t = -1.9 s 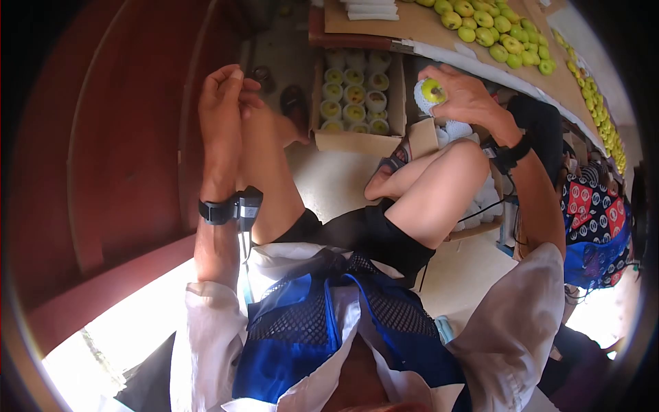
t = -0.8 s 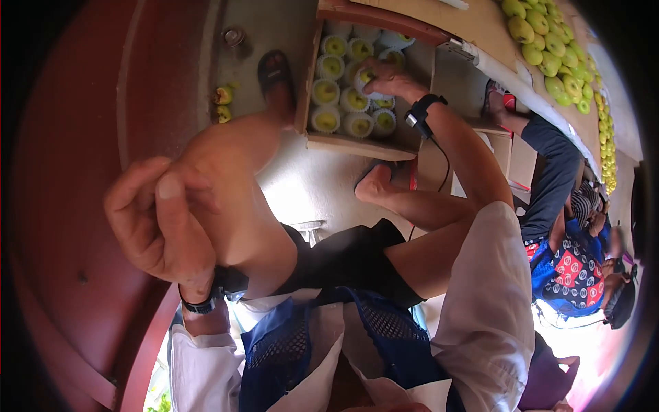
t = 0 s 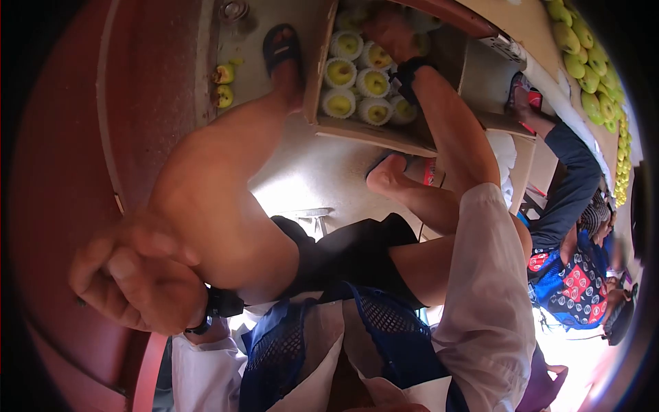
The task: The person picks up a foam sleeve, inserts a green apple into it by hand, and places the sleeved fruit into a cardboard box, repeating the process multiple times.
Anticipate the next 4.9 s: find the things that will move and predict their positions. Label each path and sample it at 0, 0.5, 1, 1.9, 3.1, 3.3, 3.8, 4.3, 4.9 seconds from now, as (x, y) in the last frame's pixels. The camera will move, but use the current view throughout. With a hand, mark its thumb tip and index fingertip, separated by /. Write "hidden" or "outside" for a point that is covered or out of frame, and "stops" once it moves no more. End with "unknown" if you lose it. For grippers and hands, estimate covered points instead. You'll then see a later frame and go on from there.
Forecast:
green apple in white foam sleeve: (362, 18) (363, 12) (378, 19) (409, 38) stops
white foam net sleeve: outside outside outside outside (525, 17) (538, 30) (537, 35) (556, 55) (557, 45)
white foam net sleeve: outside outside outside outside outside outside outside outside (530, 11)
left hand: (114, 265)/(98, 232) (107, 259)/(84, 223) (126, 245)/(115, 223) unknown
right hand: (360, 30)/(371, 17) (359, 20)/(369, 16) (357, 26)/(374, 9) (492, 61)/(487, 52) (540, 49)/(541, 38) (548, 60)/(551, 52) (547, 64)/(550, 58) (560, 81)/(562, 76) (558, 68)/(558, 65)

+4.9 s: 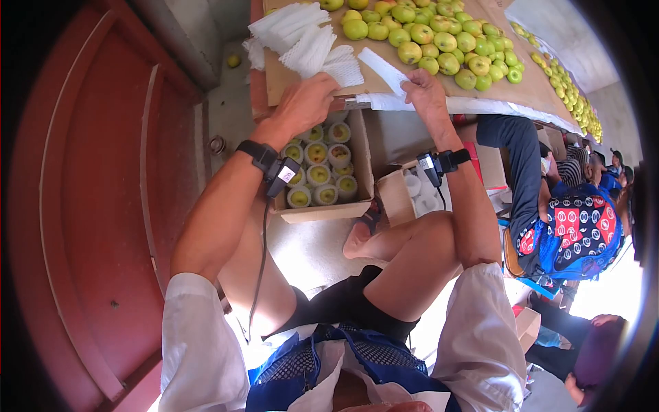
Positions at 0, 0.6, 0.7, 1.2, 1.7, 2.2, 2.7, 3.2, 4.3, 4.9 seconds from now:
white foam net sleeve: (384, 71) (373, 55) (373, 55) (362, 57) (355, 79) (352, 81) (360, 75) (396, 83) (383, 88) (385, 93)
left hand: (329, 96)/(336, 87) (320, 95)/(326, 83) (323, 95)/(328, 83) (346, 73)/(344, 69) (350, 81)/(346, 78) (343, 80)/(340, 76) (343, 77)/(341, 65) (367, 98)/(374, 74) (361, 68)/(373, 67) (361, 89)/(366, 85)
right hand: (401, 83)/(404, 81) (389, 75)/(385, 74) (389, 74)/(384, 74) (381, 78)/(378, 78) (365, 78)/(361, 80) (364, 80)/(365, 84) (381, 67)/(378, 78) (402, 84)/(391, 71) (409, 80)/(392, 81) (417, 73)/(403, 70)

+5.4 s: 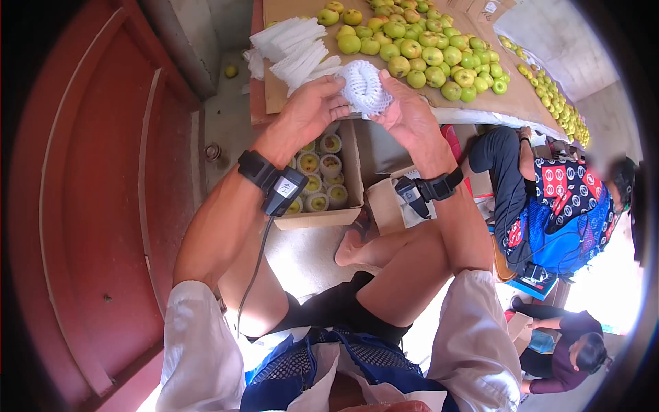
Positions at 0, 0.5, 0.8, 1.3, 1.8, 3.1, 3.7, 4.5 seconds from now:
white foam net sleeve: (364, 88) (366, 90) (372, 90) (343, 79) (339, 74) (363, 90) (350, 102) (300, 116)
left hand: (344, 78)/(354, 77) (345, 83)/(349, 84) (356, 85)/(353, 82) (332, 81)/(333, 67) (323, 76)/(326, 59) (335, 64)/(349, 65) (335, 76)/(348, 76) (299, 99)/(306, 106)
right hand: (388, 72)/(372, 72) (382, 75)/(374, 79) (384, 77)/(378, 79) (356, 91)/(365, 79) (355, 89)/(361, 80) (386, 75)/(370, 70) (365, 83)/(351, 78) (329, 106)/(328, 107)

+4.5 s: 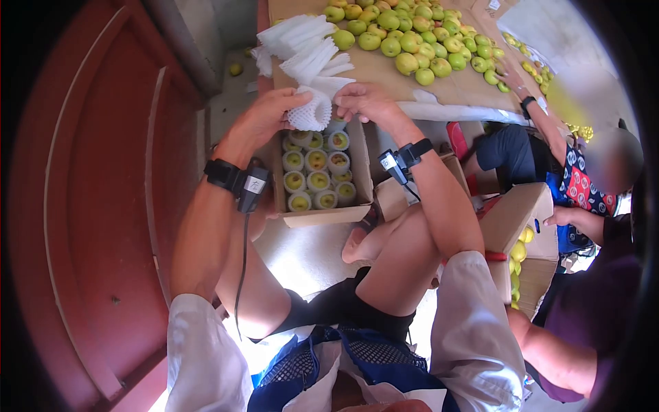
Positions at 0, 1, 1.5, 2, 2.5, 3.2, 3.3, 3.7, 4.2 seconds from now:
white foam net sleeve: (310, 109) (322, 98) (331, 81) (299, 54) (312, 49) (320, 47) (318, 46) (308, 44) (307, 45)
green apple: (424, 76) (424, 76) (424, 76) (424, 76) (424, 76) (402, 61) (397, 61) (381, 46) (387, 34)
left hand: (309, 92)/(316, 99) (311, 78)/(322, 76) (307, 62)/(322, 57) (282, 56)/(291, 39) (286, 42)/(295, 36) (295, 38)/(299, 30) (294, 40)/(298, 29) (288, 38)/(292, 29) (286, 38)/(293, 30)
right hand: (340, 99)/(339, 100) (345, 83)/(338, 78) (422, 95)/(406, 80) (449, 86)/(435, 76) (435, 50)/(434, 46) (401, 66)/(406, 50) (398, 67)/(399, 47) (386, 60)/(380, 32) (406, 25)/(378, 25)

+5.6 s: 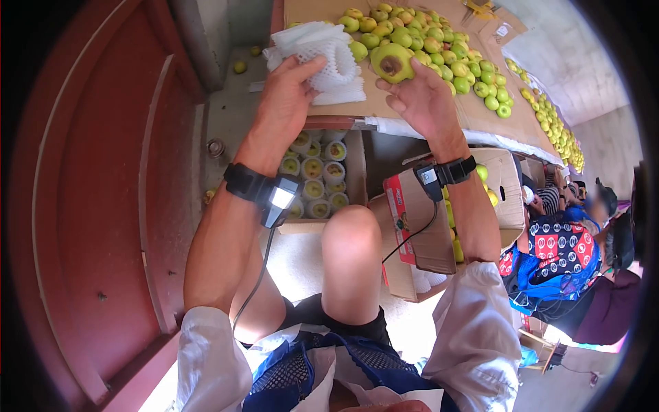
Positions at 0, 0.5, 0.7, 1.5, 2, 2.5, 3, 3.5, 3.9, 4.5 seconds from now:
white foam net sleeve: (332, 65) (331, 66) (332, 66) (341, 74) (343, 82) (350, 91) (359, 83) (359, 73) (342, 74) (345, 77)
green apple: (392, 63) (390, 67) (386, 65) (378, 72) (376, 87) (370, 104) (371, 87) (365, 75) (339, 72) (341, 74)
left hand: (322, 58)/(324, 47) (322, 60)/(327, 49) (322, 61)/(327, 50) (334, 66)/(344, 51) (334, 66)/(344, 56) (350, 78)/(352, 77) (352, 74)/(352, 70) (365, 83)/(349, 65) (341, 71)/(338, 62) (337, 67)/(337, 59)
right hand: (417, 61)/(391, 54) (418, 65)/(387, 59) (414, 67)/(385, 61) (408, 74)/(375, 56) (393, 96)/(376, 69) (377, 117)/(368, 72) (365, 105)/(375, 60) (361, 90)/(373, 47) (362, 73)/(361, 51) (369, 63)/(364, 53)

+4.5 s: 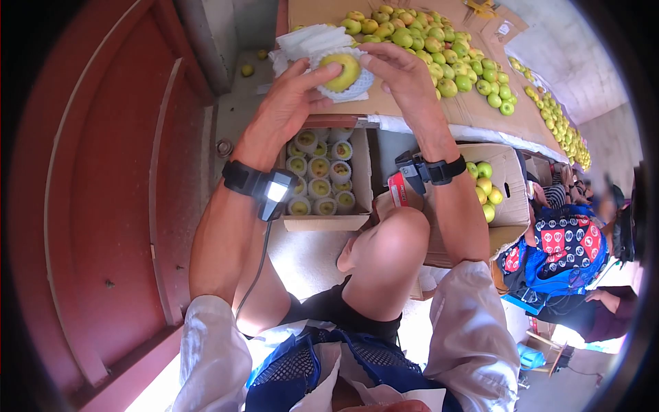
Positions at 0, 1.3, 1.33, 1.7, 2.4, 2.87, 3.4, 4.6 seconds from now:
white foam net sleeve: (342, 75) (313, 129) (313, 129) (330, 154) (338, 150) (334, 148) (333, 146) hidden
green apple: (339, 72) (317, 126) (317, 126) (336, 151) (338, 150) (334, 148) (333, 146) hidden
left hand: (334, 66)/(335, 59) (321, 109)/(318, 115) (321, 110)/(317, 116) (290, 87)/(293, 98) (257, 85)/(261, 94) (275, 101)/(275, 105) (280, 105)/(277, 104) (290, 87)/(288, 85)
right hand: (364, 61)/(360, 52) (318, 135)/(317, 94) (317, 135)/(316, 94) (329, 169)/(335, 132) (330, 153)/(338, 146) (325, 146)/(335, 144) (330, 145)/(340, 138) (339, 185)/(333, 185)

